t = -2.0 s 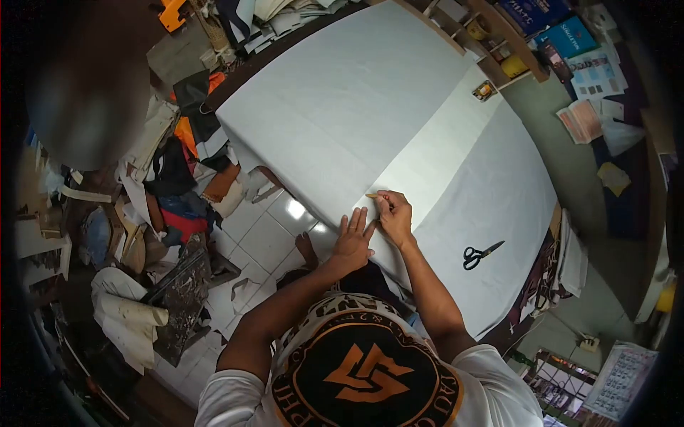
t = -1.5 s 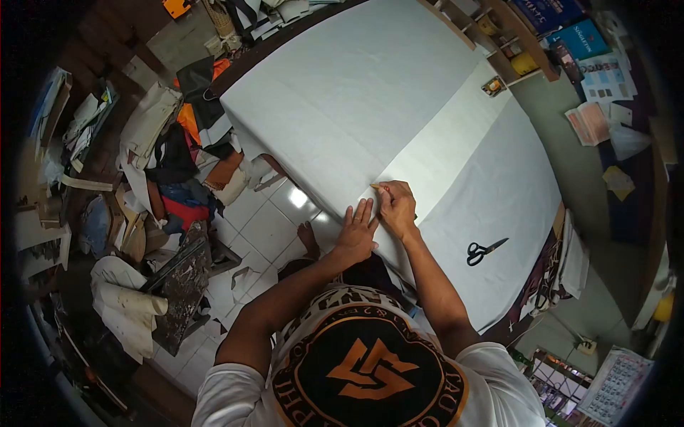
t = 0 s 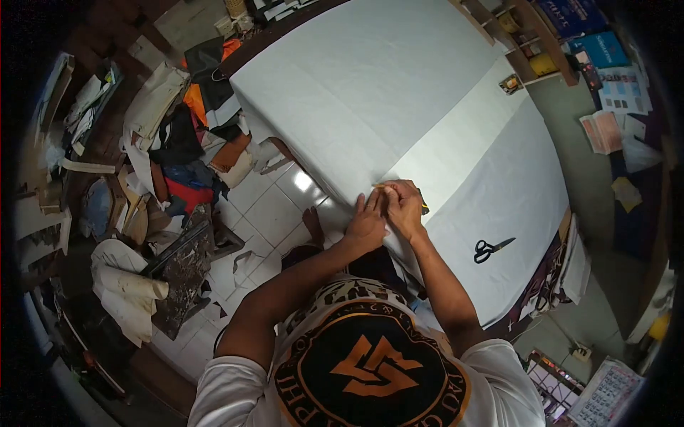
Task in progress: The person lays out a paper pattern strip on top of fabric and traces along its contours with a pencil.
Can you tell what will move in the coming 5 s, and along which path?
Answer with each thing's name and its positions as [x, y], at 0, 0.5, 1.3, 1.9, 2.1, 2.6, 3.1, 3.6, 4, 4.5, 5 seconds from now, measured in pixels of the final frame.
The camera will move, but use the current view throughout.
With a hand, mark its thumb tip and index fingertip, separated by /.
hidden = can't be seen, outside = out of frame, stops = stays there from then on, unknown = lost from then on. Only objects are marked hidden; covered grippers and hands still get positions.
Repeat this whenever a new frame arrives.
yellow pencil: [381, 187] [398, 207] [411, 247] [398, 240] [399, 227] [391, 218] [389, 219] [401, 227] [412, 239] [394, 225] [405, 235]
left hand: [384, 234]/[386, 203] [372, 185]/[382, 188] [408, 205]/[427, 215] [400, 203]/[417, 233] [394, 206]/[417, 236] [393, 207]/[416, 240] unknown
right hand: [390, 187]/[388, 184] [406, 212]/[403, 208] [415, 256]/[414, 252] [400, 251]/[399, 247] [400, 234]/[399, 231] [393, 225]/[392, 223] [391, 225]/[390, 224] [403, 231]/[402, 230] [411, 242]/[409, 239] [399, 231]/[397, 229] [408, 239]/[406, 239]

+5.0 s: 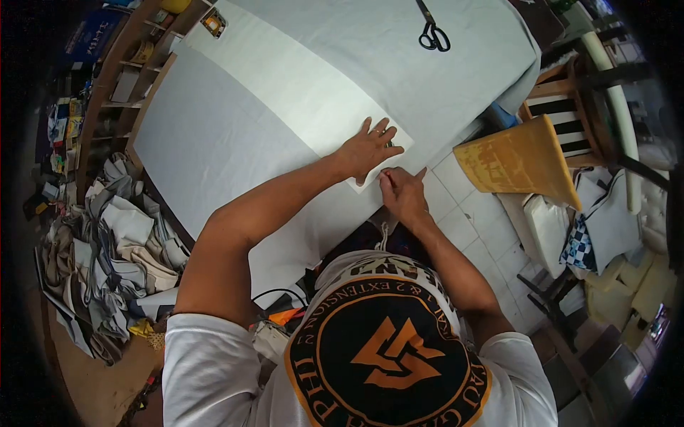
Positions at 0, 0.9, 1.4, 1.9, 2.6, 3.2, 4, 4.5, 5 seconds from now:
yellow pencil: [382, 175] [403, 157] [425, 144] [344, 57] [285, 35] [292, 41] [333, 76] [373, 113] [388, 131]
left hand: [360, 178]/[400, 148] [360, 179]/[401, 147] [375, 184]/[399, 147] [322, 89]/[301, 70] [323, 80]/[292, 56] [323, 85]/[292, 59] [358, 122]/[325, 84] [364, 124]/[325, 86] [363, 122]/[332, 93]
right hand: [386, 174]/[388, 173] [408, 157]/[408, 155] [433, 144]/[433, 141] [351, 57]/[350, 52] [290, 35]/[285, 33] [292, 38]/[298, 41] [341, 77]/[335, 75] [383, 115]/[377, 113] [396, 132]/[390, 129]

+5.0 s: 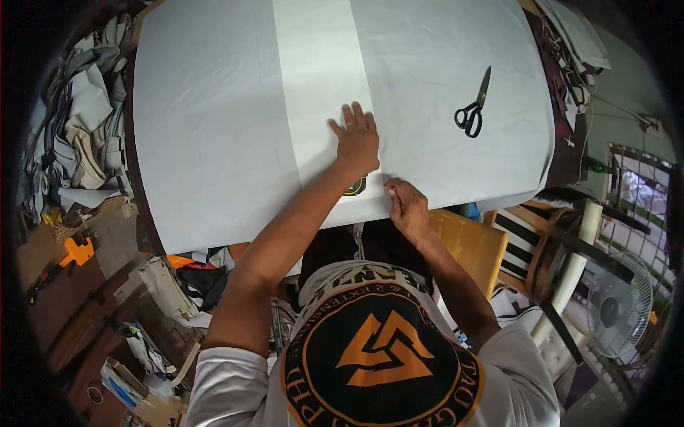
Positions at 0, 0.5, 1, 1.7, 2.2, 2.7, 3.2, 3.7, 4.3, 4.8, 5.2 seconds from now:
yellow pencil: [389, 187] [392, 200] [388, 176] outside outside outside [358, 13] outside [378, 95] [368, 62] outside
left hand: [370, 160]/[364, 116] [372, 189]/[373, 155] [376, 181]/[371, 160] [335, 14]/outside [334, 3]/outside [339, 6]/outside [339, 6]/outside [342, 14]/outside [343, 21]/outside [342, 22]/[340, 3] [339, 10]/outside
right hand: [395, 192]/[391, 187] [397, 202]/[394, 197] [391, 176]/[390, 171] outside outside outside [365, 18]/[358, 11] outside [382, 95]/[376, 93] [375, 70]/[373, 70] [384, 92]/[377, 86]

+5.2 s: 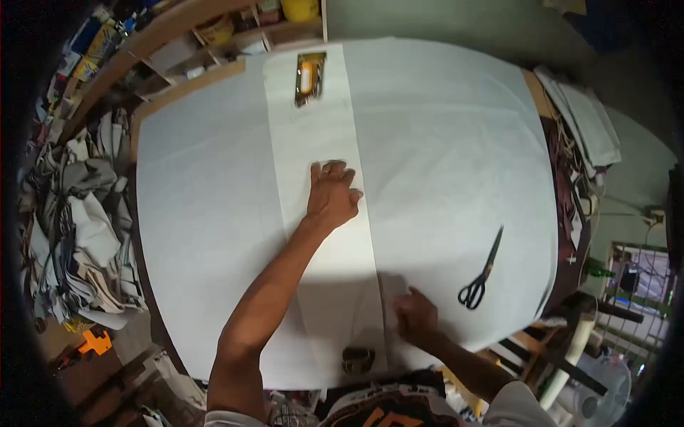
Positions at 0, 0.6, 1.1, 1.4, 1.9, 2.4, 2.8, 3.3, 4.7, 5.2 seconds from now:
yellow pencil: [373, 178] [351, 40] [347, 42] [344, 42] [348, 51] [359, 117] [353, 69] [278, 44] [307, 39] [323, 35]
left hand: [354, 197]/[352, 173] [338, 84]/[333, 53] [337, 86]/[334, 52] [337, 85]/[334, 52] [337, 86]/[335, 50] [339, 85]/[337, 72] [315, 82]/[302, 64] [322, 65]/[297, 46] [320, 64]/[305, 52] [322, 64]/[302, 52]
right hand: [396, 310]/[390, 304] [358, 39]/[356, 38] [351, 39]/[350, 39] [346, 42]/[347, 43] [352, 49]/[352, 51] [368, 117]/[361, 116] [359, 66]/[356, 67] [285, 38]/[280, 39] [307, 35]/[312, 36] [324, 35]/[328, 34]

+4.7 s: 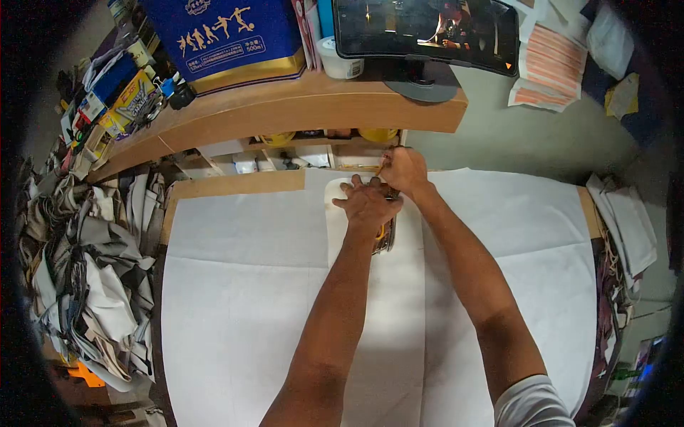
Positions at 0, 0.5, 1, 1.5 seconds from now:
yellow pencil: [382, 168] [401, 167] [399, 168] [406, 168]
left hand: [394, 204]/[375, 182] [396, 205]/[373, 181] [401, 204]/[396, 180] [406, 204]/[398, 184]
right hand: [383, 162]/[387, 163] [402, 166]/[406, 165] [406, 161]/[408, 163] [412, 161]/[414, 162]

